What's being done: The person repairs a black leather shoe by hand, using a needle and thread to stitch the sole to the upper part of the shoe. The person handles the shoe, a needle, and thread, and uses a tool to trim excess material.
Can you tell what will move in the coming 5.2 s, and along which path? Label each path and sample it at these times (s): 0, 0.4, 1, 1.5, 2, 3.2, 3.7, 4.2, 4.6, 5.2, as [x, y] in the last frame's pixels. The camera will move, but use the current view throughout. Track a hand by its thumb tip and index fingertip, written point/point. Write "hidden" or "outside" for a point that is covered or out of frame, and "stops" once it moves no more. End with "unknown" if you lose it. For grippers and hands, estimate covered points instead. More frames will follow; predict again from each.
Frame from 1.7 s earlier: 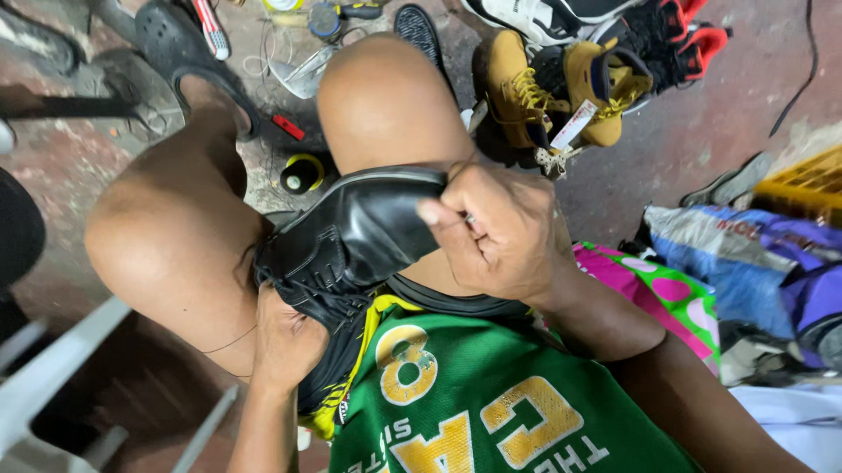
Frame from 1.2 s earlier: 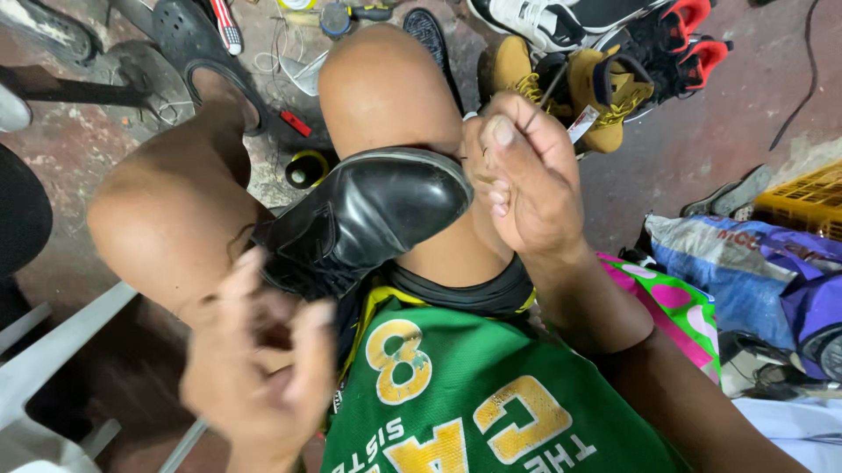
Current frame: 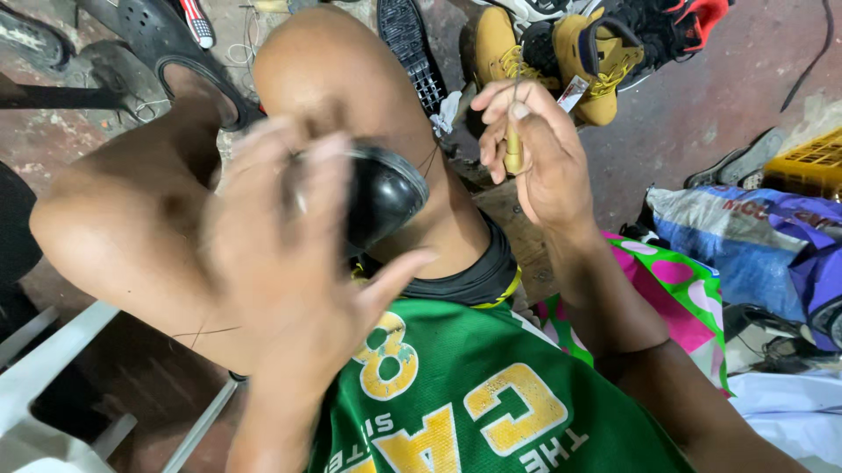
black leather shoe: [375, 197] [294, 250] [236, 296] [262, 270] [349, 248] [393, 236] [375, 243] [244, 296] [260, 295] [297, 265]
wooden-handled stitching awl: [513, 145] [459, 188] [339, 284] [289, 268] [381, 252] hidden [474, 175] [296, 296] [314, 295] [301, 268]
black thread: [429, 158] [345, 180] [201, 219] [325, 204] [374, 166] [393, 156] [387, 161] [325, 201] [319, 210] [354, 194]
left hand: [416, 251]/[315, 157] [349, 290]/[265, 155] [245, 338]/[233, 207] [312, 298]/[264, 208] [392, 268]/[367, 206] [442, 269]/[404, 187] [435, 273]/[389, 193] [265, 372]/[196, 266] [283, 355]/[225, 258] [355, 311]/[278, 237]
right hand: [520, 105]/[495, 113] [507, 162]/[502, 137] [292, 273]/[249, 266] [352, 264]/[293, 256] [411, 241]/[369, 233] [428, 254]/[463, 224] [436, 213]/[482, 180] [327, 282]/[292, 279] [336, 287]/[276, 280] [350, 275]/[309, 262]

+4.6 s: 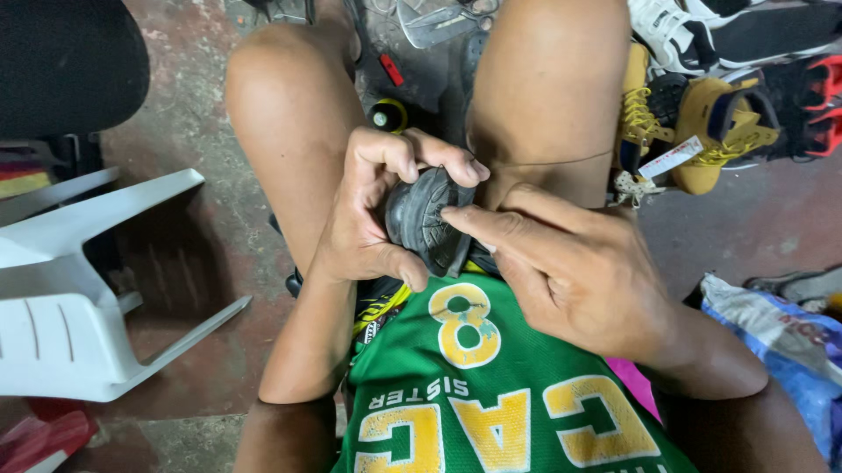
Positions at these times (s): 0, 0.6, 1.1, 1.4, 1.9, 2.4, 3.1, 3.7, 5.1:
black leather shoe: [426, 221] [461, 207] [465, 226] [476, 225] [490, 222] [521, 234] [526, 243] [528, 245] [491, 234]
wooden-handled stitching awl: [482, 243] [483, 211] [574, 248] [581, 245] [547, 228] [570, 240] [599, 255] [584, 247] [573, 262]
black thread: [546, 163] [567, 162] [558, 165] [551, 164] [548, 161] [557, 159] [568, 160] [570, 159] [546, 157]
left hand: [424, 287]/[409, 170] [493, 276]/[457, 173] [482, 254]/[472, 189] [509, 268]/[487, 183] [527, 270]/[493, 187] [541, 274]/[565, 193] [553, 261]/[550, 213] [553, 265]/[546, 210] [514, 250]/[497, 205]
right hand: [500, 245]/[459, 213] [526, 239]/[498, 209] [538, 226]/[527, 219] [546, 225]/[540, 217] [573, 228]/[553, 217] [626, 257]/[583, 230] [606, 243]/[590, 235] [585, 259]/[596, 248] [515, 262]/[518, 186]

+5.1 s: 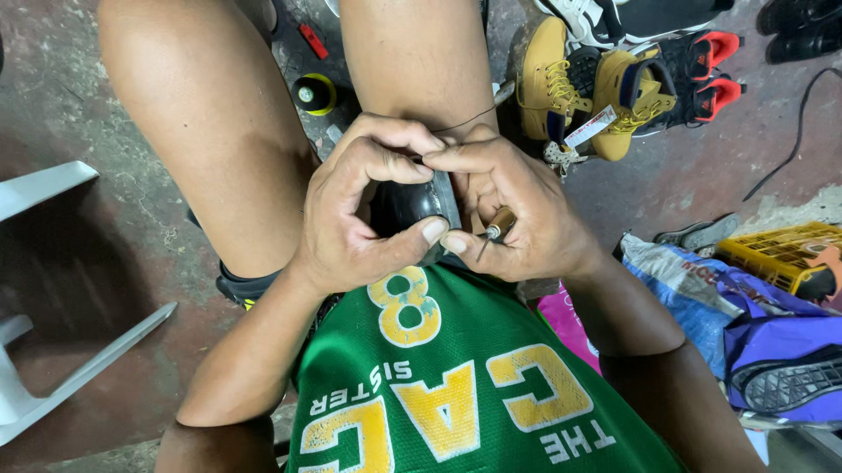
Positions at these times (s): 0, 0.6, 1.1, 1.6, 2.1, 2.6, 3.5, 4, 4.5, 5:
black leather shoe: [414, 206] [386, 197] [284, 211] [287, 222] [303, 192] [323, 168] [338, 173] [271, 185] [281, 196] [274, 198]
wooden-handled stitching awl: [497, 229] [478, 202] [413, 216] [356, 229] [384, 171] [389, 148] [390, 166] [390, 175] [384, 206] [372, 201]
black thread: [463, 122] [470, 113] [441, 124] [389, 156] [437, 136] [443, 131] [447, 139] [262, 97] [284, 111] [468, 159]
left hand: [439, 222]/[418, 175] [380, 202]/[359, 130] [205, 188]/[232, 126] [208, 207]/[230, 149] [261, 176]/[266, 103] [341, 182]/[289, 75] [351, 149]/[289, 57] [115, 176]/[133, 28] [131, 164]/[176, 23] [164, 156]/[202, 55]
right hand: [442, 235]/[439, 155] [420, 222]/[396, 135] [350, 192]/[335, 163] [384, 230]/[369, 219] [327, 223]/[349, 108] [346, 189]/[350, 90] [369, 149]/[366, 92] [357, 216]/[358, 129] [343, 240]/[345, 166] [337, 238]/[332, 165]

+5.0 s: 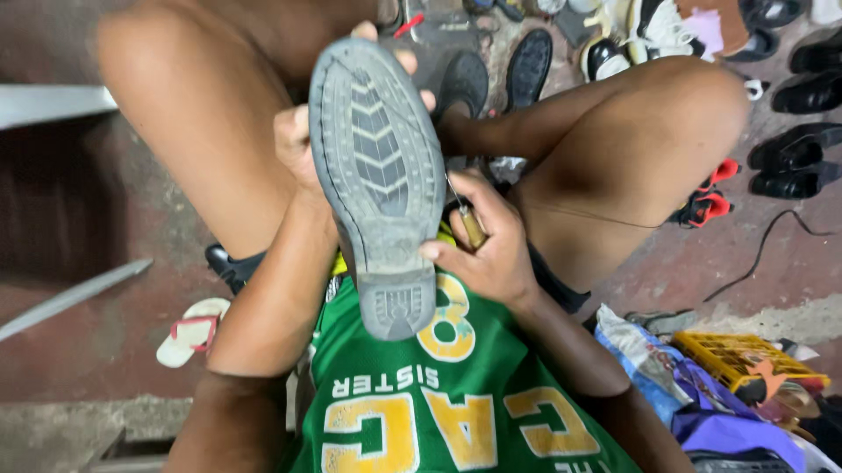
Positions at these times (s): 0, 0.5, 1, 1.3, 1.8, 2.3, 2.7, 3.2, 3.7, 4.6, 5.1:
black leather shoe: [382, 188] [377, 169] [378, 162] [384, 158] [398, 165] [456, 179] [551, 236] [567, 262] [563, 265] [556, 267] [570, 282]
wooden-handled stitching awl: [468, 221] [459, 197] [461, 193] [460, 187] [458, 187] [526, 210] [631, 295] [587, 274] [574, 277] [573, 281] [575, 299]
black thread: [585, 215] [600, 237] [596, 234] [603, 238] [611, 244] [616, 241] [621, 238] [674, 269] [656, 257] [647, 257] [657, 263]
left hand: [305, 116]/[370, 35] [305, 116]/[347, 38] [306, 101]/[354, 44] [313, 95]/[360, 45] [357, 90]/[364, 32] [423, 162]/[441, 64] [534, 271]/[575, 186] [548, 298]/[599, 221] [546, 290]/[578, 236] [541, 284]/[570, 240] [561, 313]/[595, 267]
right hand: [423, 244]/[440, 175] [424, 209]/[427, 164] [434, 200]/[431, 167] [438, 196]/[431, 166] [442, 186]/[427, 163] [527, 214]/[505, 193] [606, 278]/[616, 248] [597, 293]/[600, 262] [598, 298]/[596, 271] [602, 313]/[597, 285] [584, 304]/[591, 298]

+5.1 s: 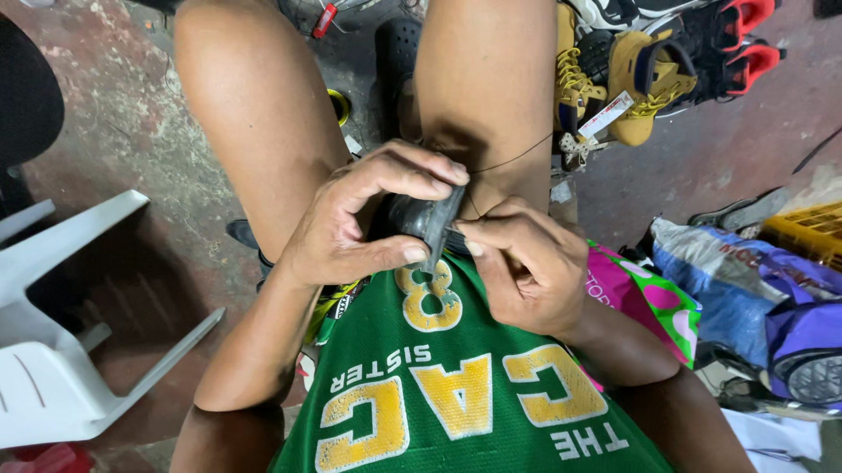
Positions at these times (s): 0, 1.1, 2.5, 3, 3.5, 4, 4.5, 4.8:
black leather shoe: [421, 219] [438, 212] [486, 221] [489, 226] [498, 232] [489, 230] [467, 223] [459, 225]
wooden-handled stitching awl: [457, 231] [488, 225] hidden hidden hidden hidden hidden hidden
black thread: [507, 160] [503, 147] [515, 145] [512, 142] [523, 148] [516, 145] [517, 144] [510, 144]
left hand: [427, 254]/[440, 194] [457, 236]/[459, 181] [503, 260]/[510, 197] [514, 261]/[523, 207] [521, 266]/[533, 210] [512, 259]/[522, 206] [483, 250]/[491, 201] [474, 250]/[479, 204]
right hand: [475, 232]/[465, 224] [510, 222]/[487, 207] [551, 271]/[542, 221] [575, 257]/[548, 231] [583, 274]/[555, 238] [581, 304]/[545, 233] [556, 310]/[527, 220] [556, 247]/[511, 221]

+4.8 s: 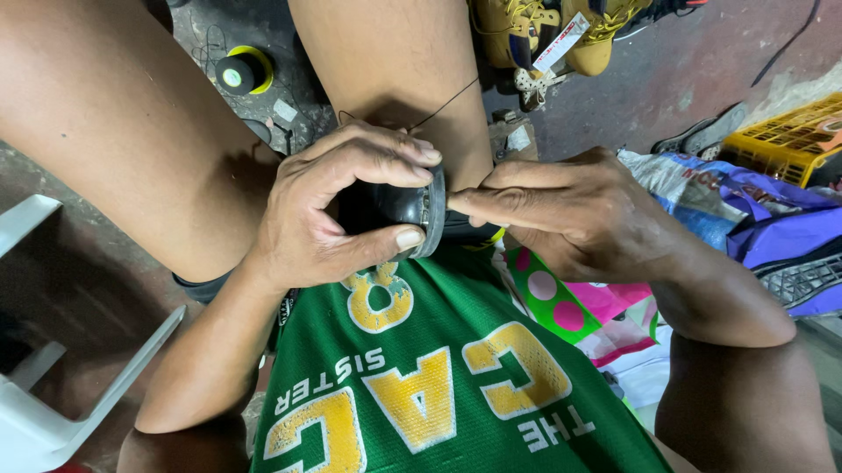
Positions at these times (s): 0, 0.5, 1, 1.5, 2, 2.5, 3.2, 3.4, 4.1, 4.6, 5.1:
black leather shoe: [397, 206] [390, 214] [404, 211] [408, 214] [394, 195] [291, 196] [229, 200] [223, 185] [233, 184] [175, 187] [205, 204]
wooden-handled stitching awl: hidden [446, 215] [482, 211] [517, 208] [507, 186] [435, 181] [363, 167] [360, 157] [355, 162] [344, 211] [361, 208]
black thread: [445, 104] [443, 107] [433, 104] [437, 106] [442, 96] [436, 127] [427, 183] [431, 169] [450, 158] [401, 140] [403, 148]
left hand: [419, 233]/[417, 179] [415, 243]/[410, 186] [433, 245]/[426, 182] [431, 249]/[429, 188] [413, 228]/[426, 142] [191, 193]/[237, 79] outside/[99, 14] [10, 89]/[98, 5] [4, 41]/[110, 14] outside/[60, 26] [36, 106]/[106, 81]
right hand: [513, 218]/[458, 195] [470, 213]/[451, 205] [480, 244]/[472, 201] [479, 240]/[548, 206] [445, 196]/[449, 170] [377, 195]/[366, 147] [306, 181]/[289, 127] [311, 177]/[295, 125] [298, 189]/[286, 127] [290, 236]/[269, 177] [314, 227]/[286, 178]

